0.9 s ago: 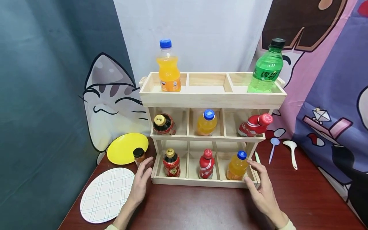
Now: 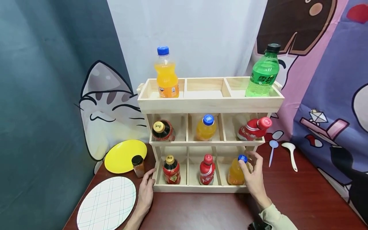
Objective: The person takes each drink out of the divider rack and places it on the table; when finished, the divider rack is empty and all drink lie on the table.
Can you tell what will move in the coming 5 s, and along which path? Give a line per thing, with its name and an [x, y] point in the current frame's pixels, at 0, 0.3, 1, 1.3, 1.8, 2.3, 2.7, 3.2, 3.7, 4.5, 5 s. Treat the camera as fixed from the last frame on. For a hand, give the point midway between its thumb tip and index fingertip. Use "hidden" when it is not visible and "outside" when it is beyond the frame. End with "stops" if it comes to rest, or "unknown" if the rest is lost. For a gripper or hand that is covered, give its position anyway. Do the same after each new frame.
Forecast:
orange soda bottle with blue cap: [237, 171] [236, 171] [235, 169] [235, 168] [245, 166] [263, 160] [278, 158] [286, 161] [290, 165] [301, 166] [318, 167]
right hand: [245, 157] [237, 158] [231, 164] [231, 163] [242, 156] [261, 150] [278, 147] [289, 150] [292, 155] [305, 162] [320, 166]

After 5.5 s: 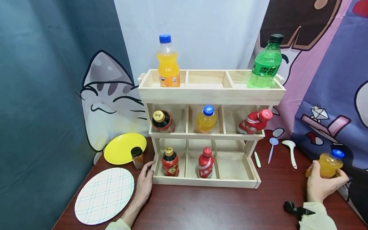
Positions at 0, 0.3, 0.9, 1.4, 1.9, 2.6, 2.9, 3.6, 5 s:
right hand: [329, 166] [330, 166] [337, 163] [318, 150] [283, 149] [256, 149] [252, 151] [235, 157] [200, 160]

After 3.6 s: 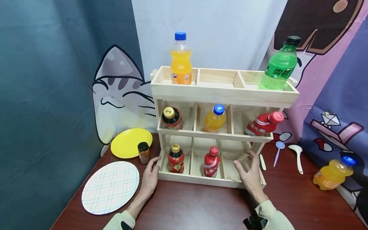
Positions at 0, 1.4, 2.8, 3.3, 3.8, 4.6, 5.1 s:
red and white bottle with red cap: [212, 162] [211, 162] [226, 156] [242, 159] [264, 160] [301, 163] [312, 165]
right hand: [241, 158] [206, 159] [222, 148] [237, 153] [260, 154] [302, 155] [317, 156]

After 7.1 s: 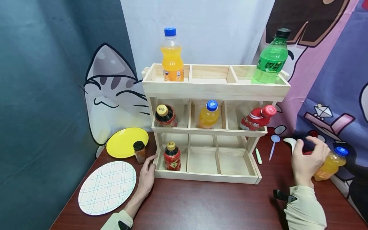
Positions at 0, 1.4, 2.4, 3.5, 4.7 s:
dark bottle with red label and gold cap: [172, 157] [172, 157] [171, 155] [172, 156] [200, 154]
right hand: [307, 139] [205, 148] [164, 149] [167, 152] [195, 148]

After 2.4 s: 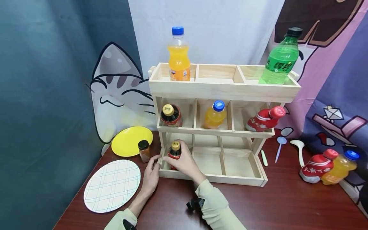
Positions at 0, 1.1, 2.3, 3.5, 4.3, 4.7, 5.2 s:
dark bottle with red label and gold cap: [175, 155] [177, 156] [205, 154] [295, 151] [295, 158] [294, 162] [294, 164]
right hand: [169, 149] [172, 151] [200, 149] [297, 141] [298, 149] [297, 151] [302, 147]

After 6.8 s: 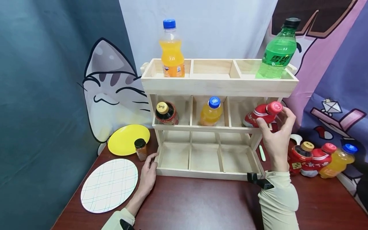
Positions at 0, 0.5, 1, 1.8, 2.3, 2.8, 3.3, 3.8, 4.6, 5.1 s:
red and white bottle with red cap: [262, 115] [259, 114] [259, 114] [263, 115] [270, 119] [261, 129] [276, 134] [291, 147] [323, 169] [342, 178]
right hand: [271, 113] [255, 109] [255, 110] [260, 109] [270, 111] [259, 121] [281, 122] [297, 132] [334, 157] [354, 165]

